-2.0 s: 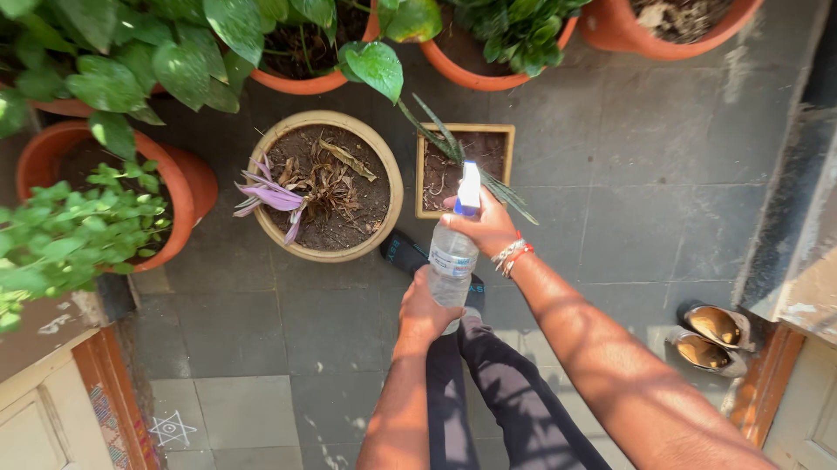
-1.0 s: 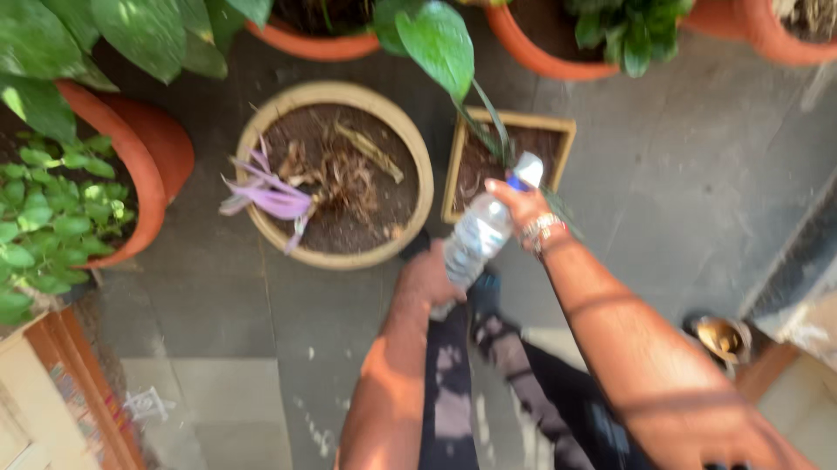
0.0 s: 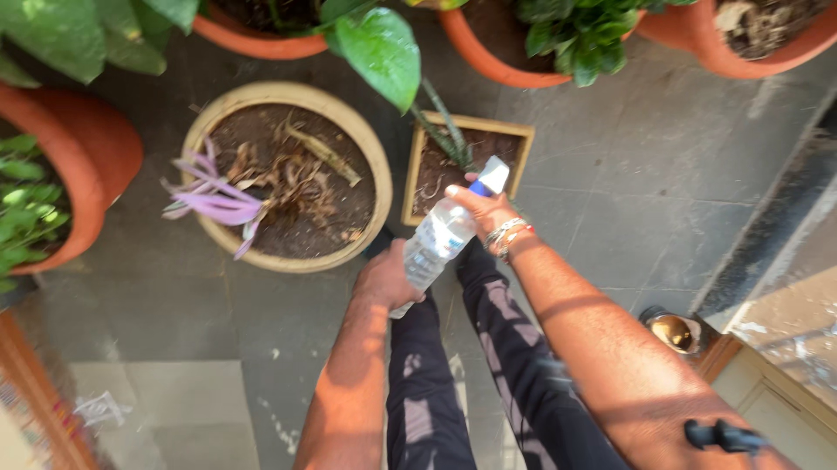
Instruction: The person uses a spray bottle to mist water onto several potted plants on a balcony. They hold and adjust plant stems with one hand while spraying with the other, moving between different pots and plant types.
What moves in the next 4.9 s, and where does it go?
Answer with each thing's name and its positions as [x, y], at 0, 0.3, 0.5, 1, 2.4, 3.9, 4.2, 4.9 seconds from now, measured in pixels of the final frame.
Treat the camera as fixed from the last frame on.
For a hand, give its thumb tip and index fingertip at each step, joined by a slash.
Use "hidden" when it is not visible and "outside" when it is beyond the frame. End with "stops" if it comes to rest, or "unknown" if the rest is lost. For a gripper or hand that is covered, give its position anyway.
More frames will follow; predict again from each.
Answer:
left hand: [422, 297]/[404, 245] [423, 296]/[403, 243] [424, 296]/[404, 243] [428, 297]/[407, 243] [435, 305]/[412, 255] stops
right hand: [455, 189]/[466, 178] [456, 187]/[467, 178] [456, 185]/[464, 178] [460, 181]/[466, 177] [464, 197]/[473, 180] [464, 201]/[466, 195] stops

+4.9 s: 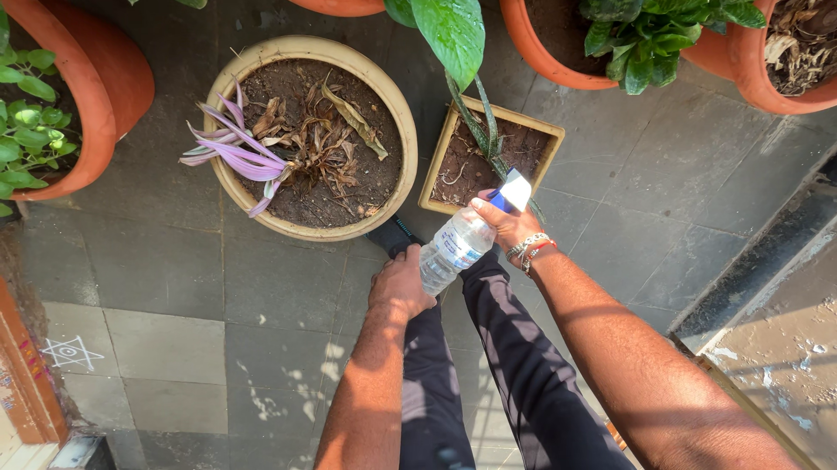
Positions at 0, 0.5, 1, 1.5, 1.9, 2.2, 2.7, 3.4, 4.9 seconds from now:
clear spray bottle with white and blue trigger: [464, 239] [464, 240] [496, 212] [568, 94] [574, 91] [578, 89] [578, 90] [579, 94] [701, 82]
left hand: [432, 304]/[416, 251] [430, 306]/[413, 253] [459, 279]/[439, 224] [534, 182]/[497, 113] [545, 179]/[503, 111] [535, 177]/[498, 108] [531, 178]/[495, 108] [530, 177]/[500, 105] [632, 156]/[633, 72]
right hand: [478, 204]/[481, 197] [477, 207]/[480, 196] [512, 188]/[526, 153] [582, 31]/[601, 3] [586, 34]/[601, 2] [593, 32]/[612, 5] [596, 36]/[610, 9] [605, 39]/outside [759, 28]/[744, 25]

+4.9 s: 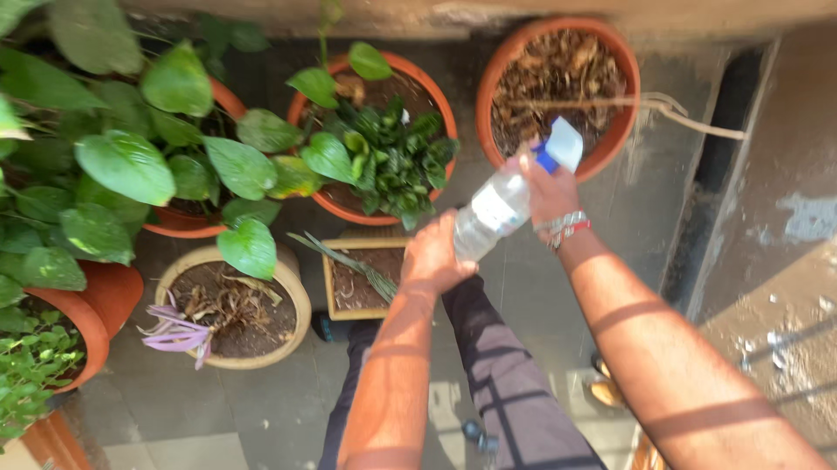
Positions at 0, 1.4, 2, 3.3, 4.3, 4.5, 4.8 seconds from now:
clear spray bottle with white and blue trigger: [502, 202] [524, 192] [524, 191] [580, 157] [599, 151] stops
left hand: [472, 267]/[451, 207] [490, 255]/[475, 200] [498, 254]/[477, 203] [590, 226]/[547, 194] [610, 216]/[558, 187] stops
right hand: [522, 161]/[522, 152] [542, 154]/[549, 148] [541, 149]/[542, 144] [575, 117]/[578, 118] [584, 115]/[582, 107] stops

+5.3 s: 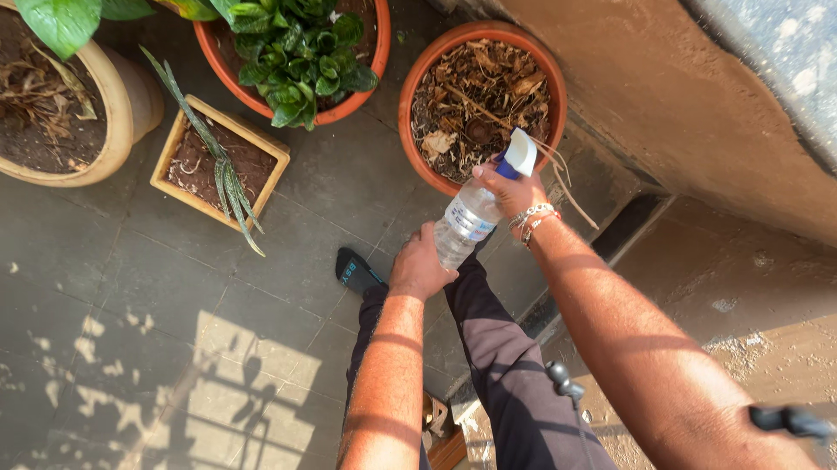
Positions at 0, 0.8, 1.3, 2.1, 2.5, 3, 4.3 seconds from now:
clear spray bottle with white and blue trigger: [475, 210] [477, 208] [474, 205] [476, 206] [479, 202] [480, 200] [517, 215]
left hand: [454, 274]/[431, 224] [453, 272]/[431, 222] [453, 269]/[430, 219] [453, 268]/[430, 219] [453, 266]/[430, 217] [453, 260]/[430, 213] [467, 221]/[457, 179]
right hand: [478, 171]/[487, 165] [479, 170]/[489, 165] [480, 168]/[491, 162] [480, 168]/[492, 156] [485, 170]/[499, 148] [489, 172]/[494, 162] [501, 253]/[549, 169]

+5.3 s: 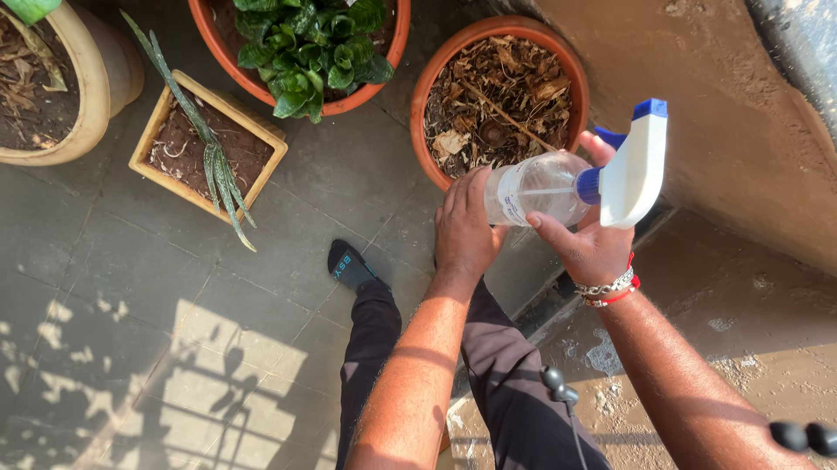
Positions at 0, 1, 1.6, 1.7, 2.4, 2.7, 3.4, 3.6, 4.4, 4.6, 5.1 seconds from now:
clear spray bottle with white and blue trigger: [549, 191] [549, 204] [484, 405] outside hidden hidden hidden hidden hidden hidden hidden
left hand: [508, 226]/[485, 168] [502, 225]/[483, 174] [438, 430]/[349, 328] outside/[214, 427] unknown
right hand: [529, 222]/[593, 143] [524, 252]/[564, 162] [695, 391]/[679, 381] outside unknown

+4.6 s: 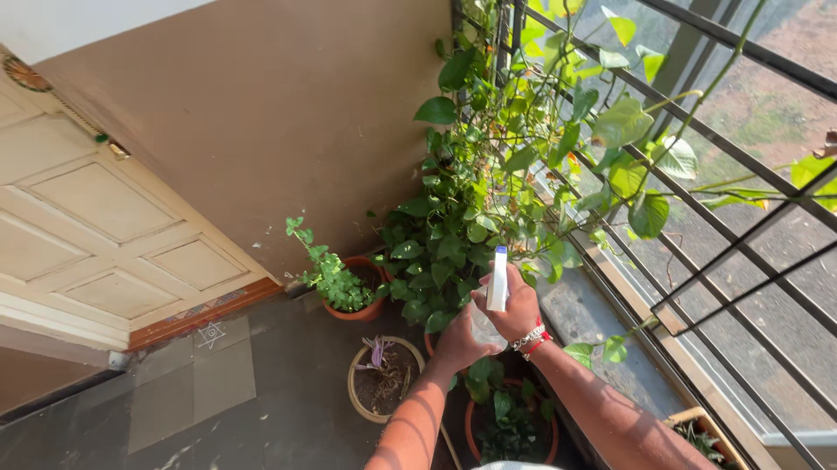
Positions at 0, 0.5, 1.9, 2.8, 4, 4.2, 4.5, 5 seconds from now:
clear spray bottle with white and blue trigger: [490, 307] [457, 282] [436, 314] [419, 328] [638, 416] [635, 418] [639, 418] [637, 410]
green pothos vine stem with leaves: [596, 349] [596, 349] [596, 349] [596, 349] [634, 348] [634, 349] [634, 346] [639, 344]
left hand: [502, 350]/[482, 301] [479, 324]/[446, 278] [461, 351]/[433, 312] [448, 359]/[416, 328] [624, 355]/[627, 355] stops
right hand: [474, 296]/[492, 266] [438, 276]/[457, 242] [412, 314]/[433, 273] [398, 328]/[409, 292] [616, 390]/[636, 365] [614, 392]/[632, 368] [618, 391]/[631, 371] [618, 384]/[634, 367]

